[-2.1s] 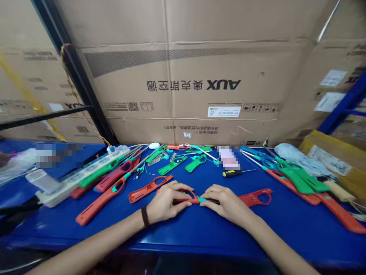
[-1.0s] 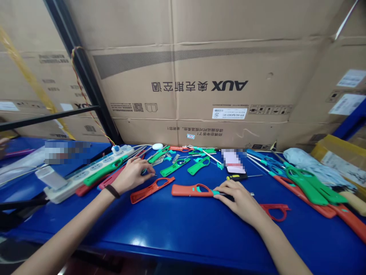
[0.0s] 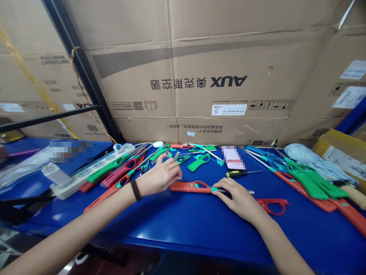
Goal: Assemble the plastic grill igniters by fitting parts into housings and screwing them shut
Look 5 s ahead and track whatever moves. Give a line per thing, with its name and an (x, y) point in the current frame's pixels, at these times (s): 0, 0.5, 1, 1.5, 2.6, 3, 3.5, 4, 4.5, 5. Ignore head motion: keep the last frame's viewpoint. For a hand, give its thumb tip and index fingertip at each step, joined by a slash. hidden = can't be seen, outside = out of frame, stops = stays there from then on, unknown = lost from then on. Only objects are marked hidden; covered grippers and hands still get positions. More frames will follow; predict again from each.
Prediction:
orange grill igniter with teal trigger: (201, 187) (206, 189) (207, 189) (207, 188) (220, 190) (220, 191) (216, 191) stops
black and yellow screwdriver: (238, 173) (238, 173) (238, 173) (238, 173) (236, 170) (203, 149) (203, 159) (202, 159) stops
left hand: (180, 175)/(179, 180) (179, 177)/(178, 181) (179, 178)/(178, 181) (177, 185)/(179, 186) (194, 194)/(195, 181) (195, 195)/(195, 182) (197, 197)/(195, 185) stops
right hand: (215, 192)/(212, 191) (221, 183)/(223, 189) (222, 182)/(223, 189) (221, 182)/(221, 186) (231, 174)/(233, 170) (202, 146)/(202, 134) (201, 155)/(203, 144) (200, 157)/(202, 144) (197, 159)/(202, 151) (197, 160)/(202, 152)

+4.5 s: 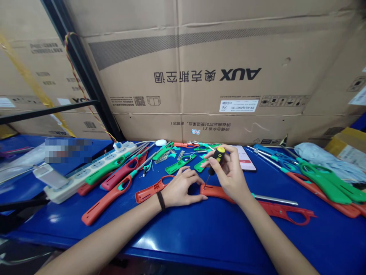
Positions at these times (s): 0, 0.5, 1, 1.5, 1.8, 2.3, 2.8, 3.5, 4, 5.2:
black and yellow screwdriver: (215, 161) (215, 162) (203, 162) (214, 162) (216, 163) (219, 163) (220, 163) (219, 163) (217, 164) (217, 167)
right hand: (211, 159)/(215, 151) (210, 161)/(215, 151) (206, 162)/(202, 153) (214, 156)/(212, 151) (225, 151)/(212, 154) (212, 159)/(217, 155) (226, 151)/(220, 154) (227, 151)/(218, 152) (217, 155)/(216, 153) (222, 157)/(216, 160)

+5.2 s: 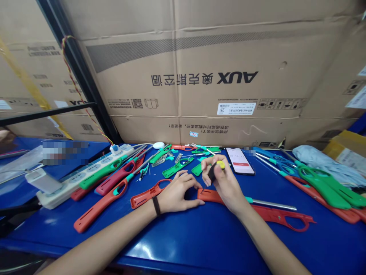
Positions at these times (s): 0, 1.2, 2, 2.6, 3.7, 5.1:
orange grill igniter with teal trigger: (222, 199) (222, 199) (222, 199) (222, 199) (215, 199) (231, 207)
black and yellow screwdriver: (213, 173) (209, 171) (209, 172) (212, 170) (206, 177) (289, 209)
left hand: (204, 205)/(201, 191) (204, 205)/(202, 191) (204, 205)/(202, 191) (205, 205)/(203, 191) (204, 204)/(203, 189) (210, 209)/(219, 199)
right hand: (218, 162)/(212, 164) (218, 157)/(204, 161) (215, 160)/(204, 163) (220, 157)/(211, 158) (199, 172)/(200, 167) (271, 200)/(274, 196)

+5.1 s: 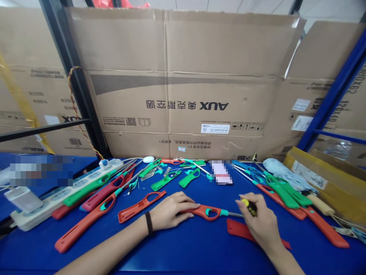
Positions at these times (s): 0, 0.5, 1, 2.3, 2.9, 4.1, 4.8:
orange grill igniter with teal trigger: (210, 212) (205, 207) (145, 178) (106, 185) stops
black and yellow screwdriver: (250, 208) (232, 210) (212, 186) (206, 197) (200, 197) (199, 207) (208, 195)
green housing half: (165, 180) (165, 180) (165, 180) (169, 178) (167, 176) (185, 191) (185, 189)
green housing half: (189, 178) (189, 178) (189, 178) (189, 178) (189, 177) (177, 223) (184, 217)
left hand: (193, 217)/(202, 207) (193, 215)/(186, 209) (135, 190)/(133, 189) (165, 183)/(163, 179) (158, 178)/(156, 182) (176, 193)/(178, 191) (176, 188)/(178, 182)
right hand: (238, 201)/(241, 199) (220, 208)/(226, 208) (202, 183)/(206, 183) (194, 197)/(189, 182) (187, 200)/(181, 190) (185, 212)/(185, 208) (198, 199)/(206, 199)

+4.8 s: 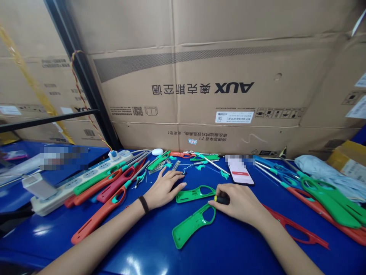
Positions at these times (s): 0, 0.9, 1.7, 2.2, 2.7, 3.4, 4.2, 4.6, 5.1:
black and yellow screwdriver: (224, 199) (255, 257) stops
green housing half: (193, 223) (193, 223) (197, 220) (197, 208) stops
metal nozzle tube with wires: hidden (215, 181) (233, 184) (230, 186) (228, 190) stops
left hand: (185, 185)/(188, 178) (175, 191)/(183, 193) (194, 243)/(205, 213) (193, 206)/(196, 198) (188, 198)/(191, 195) (189, 199)/(195, 192) (191, 197)/(199, 189) (191, 197)/(198, 188) (190, 197)/(199, 184)
right hand: (211, 200)/(221, 200) (207, 197)/(200, 174) (222, 181)/(211, 169) (214, 184)/(212, 182) (213, 188)/(212, 190) (214, 188)/(213, 191) (213, 189)/(211, 192) (214, 189)/(214, 192) (213, 186)/(214, 193)

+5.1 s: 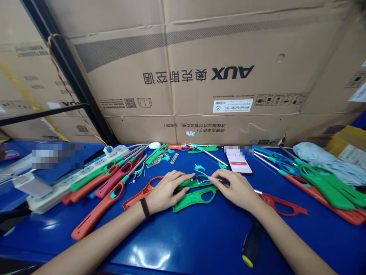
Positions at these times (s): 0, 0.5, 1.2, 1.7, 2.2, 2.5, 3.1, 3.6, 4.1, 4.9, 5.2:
left hand: (189, 188)/(197, 175) (189, 189)/(198, 175) (188, 189)/(198, 181) (188, 189)/(198, 181) (190, 191)/(201, 188) (190, 191)/(199, 190) stops
right hand: (211, 178)/(212, 184) (211, 176)/(211, 183) (210, 178)/(211, 184) (211, 182)/(210, 184) (211, 184)/(210, 187) (211, 184)/(211, 184) (209, 187)/(208, 189) (210, 186)/(210, 187) (209, 186)/(208, 187) (215, 186)/(208, 182) (222, 186)/(218, 183)

